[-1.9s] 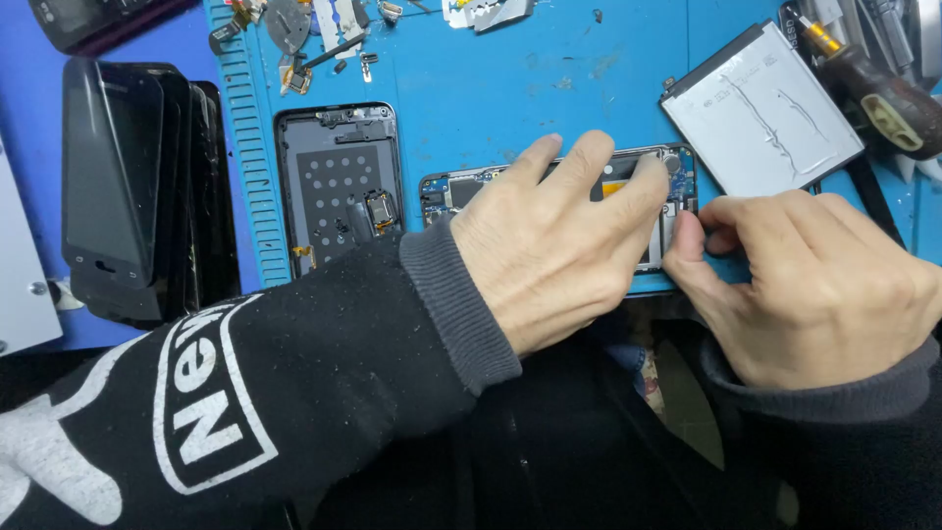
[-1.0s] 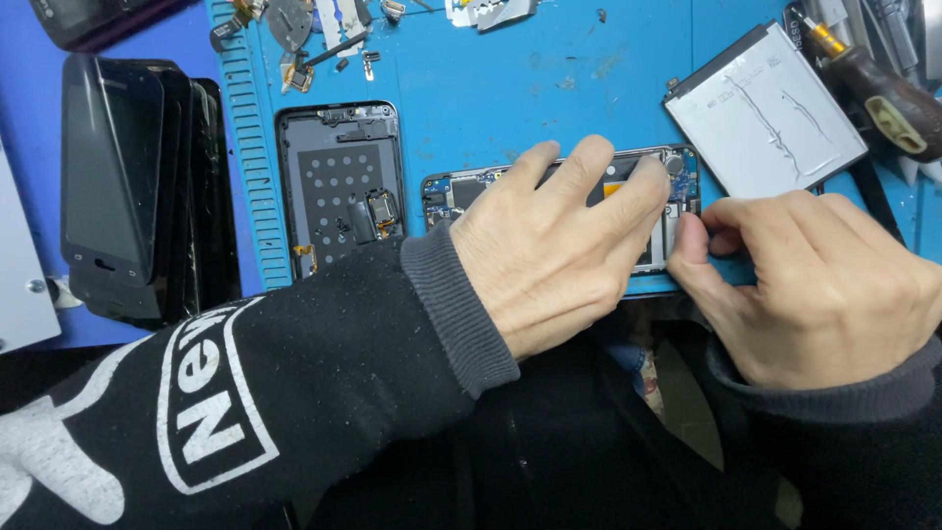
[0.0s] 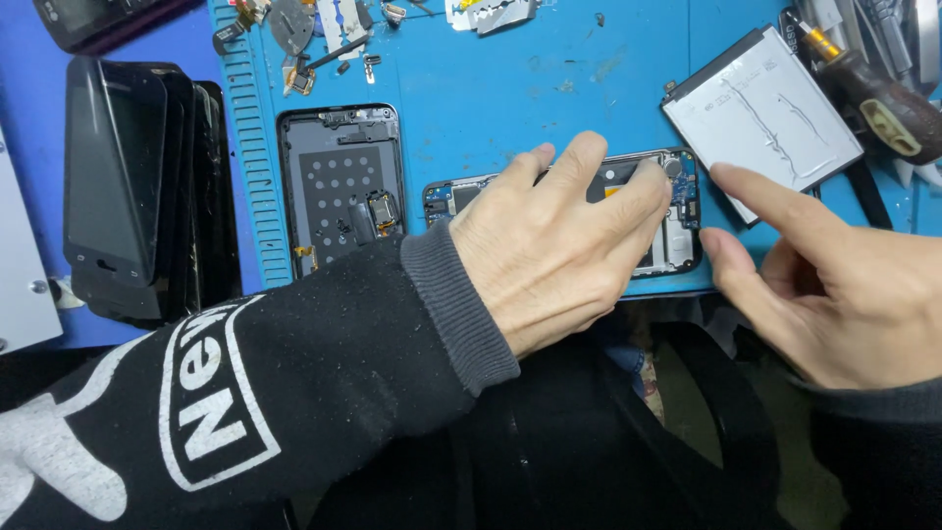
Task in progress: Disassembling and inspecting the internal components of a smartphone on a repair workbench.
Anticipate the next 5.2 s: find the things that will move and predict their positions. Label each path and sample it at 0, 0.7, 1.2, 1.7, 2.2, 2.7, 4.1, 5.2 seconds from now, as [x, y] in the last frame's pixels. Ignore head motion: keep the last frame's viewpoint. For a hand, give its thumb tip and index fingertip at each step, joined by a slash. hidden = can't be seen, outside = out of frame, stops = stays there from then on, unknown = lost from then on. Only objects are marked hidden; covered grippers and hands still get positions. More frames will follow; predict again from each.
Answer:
right hand: [714, 246]/[722, 171] [718, 254]/[679, 160] [765, 264]/[720, 189] [744, 277]/[688, 202] [720, 271]/[676, 196] [721, 264]/[688, 187] [697, 273]/[700, 189] [680, 208]/[723, 212]

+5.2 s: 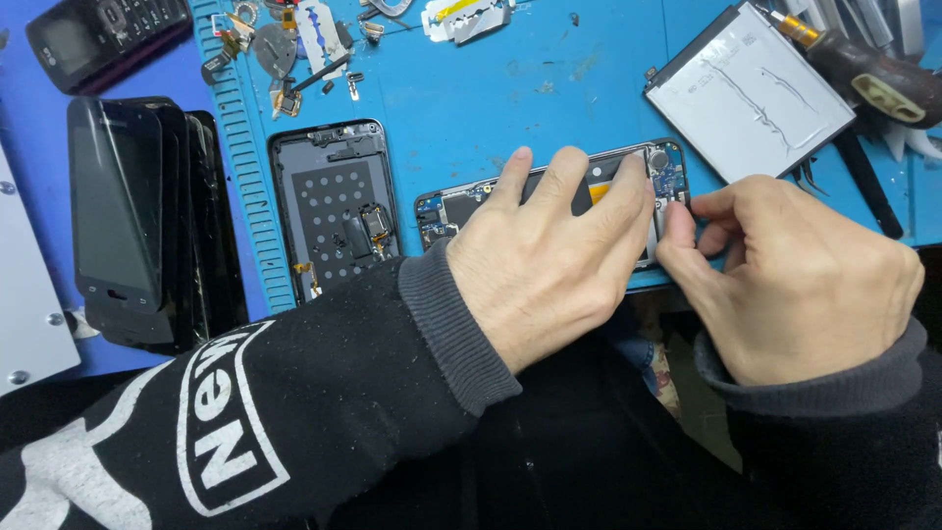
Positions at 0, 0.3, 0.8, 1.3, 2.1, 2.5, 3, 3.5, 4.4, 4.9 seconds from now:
left hand: [616, 255]/[638, 183] [622, 252]/[637, 180] [619, 249]/[636, 182] [619, 249]/[636, 177] [626, 251]/[644, 171] [614, 265]/[646, 173] [612, 263]/[649, 170] [606, 268]/[647, 175] [598, 289]/[645, 179] [600, 290]/[650, 177]
right hand: [670, 210]/[714, 212] [668, 211]/[714, 221] [672, 217]/[715, 216] [668, 215]/[712, 218] [665, 216]/[705, 226] [667, 207]/[704, 224] [666, 217]/[700, 225] [659, 216]/[696, 225] [662, 220]/[700, 233] [697, 210]/[711, 184]

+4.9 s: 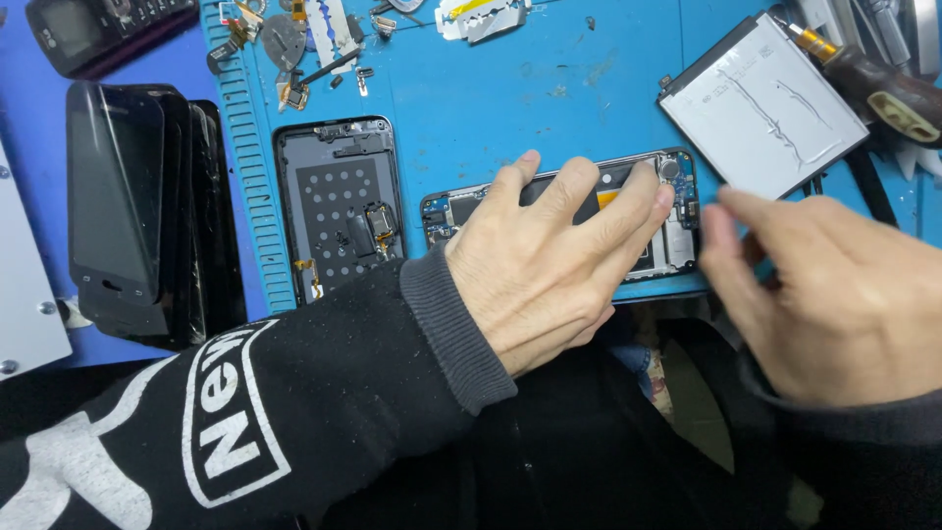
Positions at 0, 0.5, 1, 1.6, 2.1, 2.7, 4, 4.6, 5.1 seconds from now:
left hand: [609, 299]/[664, 187] [612, 290]/[658, 187] [613, 294]/[662, 186] [608, 294]/[662, 182] [611, 292]/[659, 183] [618, 272]/[657, 183] [619, 281]/[672, 194] [620, 280]/[674, 191] [632, 280]/[660, 206]
right hand: [710, 221]/[726, 196] [710, 240]/[690, 168] [731, 243]/[684, 160] [745, 230]/[695, 169] [749, 276]/[679, 186] [751, 279]/[681, 197] [757, 279]/[695, 208] [758, 264]/[700, 203] [741, 280]/[666, 207]

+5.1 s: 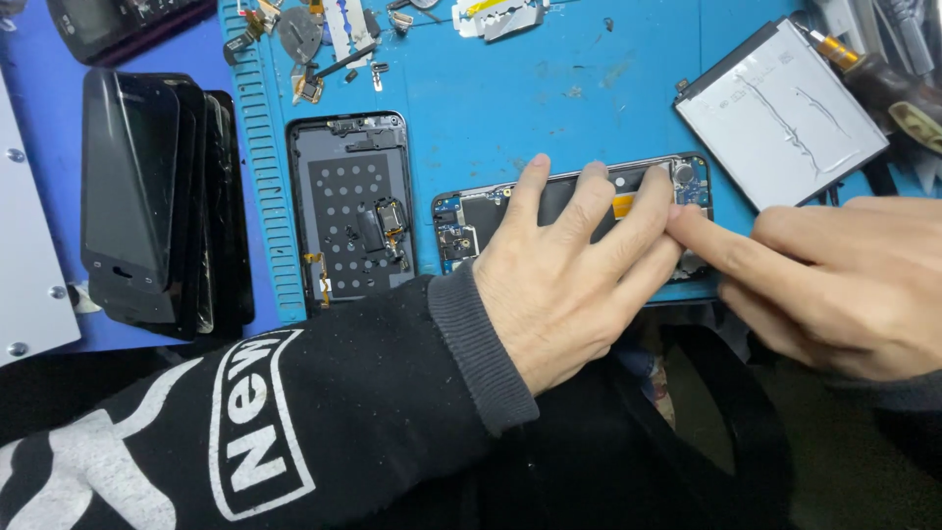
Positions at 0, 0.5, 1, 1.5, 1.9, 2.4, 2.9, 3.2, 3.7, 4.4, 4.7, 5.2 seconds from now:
left hand: [640, 292]/[671, 218] [646, 291]/[685, 205] [646, 294]/[705, 214] [648, 296]/[696, 211] [650, 293]/[706, 215] [638, 289]/[714, 216] [606, 319]/[696, 232] [601, 333]/[708, 234] [598, 327]/[686, 243] [598, 328]/[695, 236] [591, 327]/[702, 231] [593, 325]/[701, 231]
right hand: [744, 293]/[672, 219] [779, 253]/[723, 199] [756, 267]/[692, 191] [770, 249]/[698, 175] [785, 242]/[707, 169] [771, 247]/[714, 174] [765, 242]/[712, 171] [770, 250]/[720, 172] [741, 286]/[665, 204] [748, 280]/[690, 203] [744, 260]/[698, 194] [749, 261]/[697, 200]

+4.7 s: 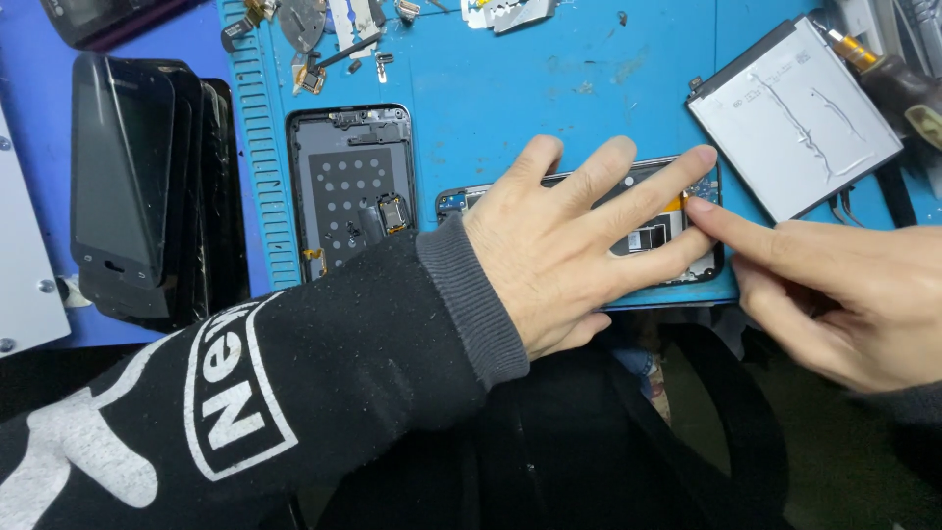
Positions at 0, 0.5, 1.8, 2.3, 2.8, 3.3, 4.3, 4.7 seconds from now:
left hand: [595, 328]/[710, 235] [597, 326]/[709, 235] [598, 324]/[706, 238] [595, 325]/[710, 237] [602, 321]/[716, 231] [601, 325]/[708, 243] [617, 337]/[721, 236] [612, 341]/[718, 223]
right hand: [749, 267]/[706, 199] [754, 268]/[704, 206] [762, 225]/[710, 189] [763, 246]/[709, 199] [802, 257]/[754, 195] [734, 272]/[697, 196] [756, 256]/[705, 198] [751, 253]/[704, 184]

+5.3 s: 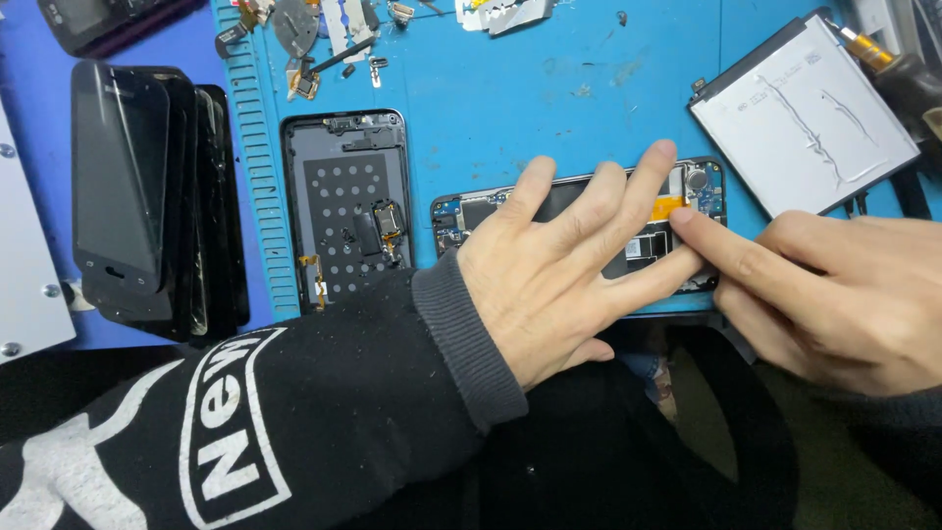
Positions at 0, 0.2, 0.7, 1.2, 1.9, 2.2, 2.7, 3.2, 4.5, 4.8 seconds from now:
left hand: [603, 362]/[705, 238] [606, 359]/[703, 234] [616, 368]/[705, 234] [605, 373]/[704, 230] [595, 372]/[707, 229] [594, 370]/[709, 229] [597, 360]/[713, 218] [599, 336]/[714, 226] [603, 327]/[721, 234] [607, 312]/[723, 230]
right hand: [730, 290]/[681, 220] [724, 286]/[672, 218] [724, 287]/[678, 211] [729, 269]/[692, 209] [741, 260]/[702, 196] [741, 262]/[701, 197] [769, 262]/[742, 209] [750, 247]/[715, 196] [786, 249]/[732, 203] [774, 235]/[728, 196]

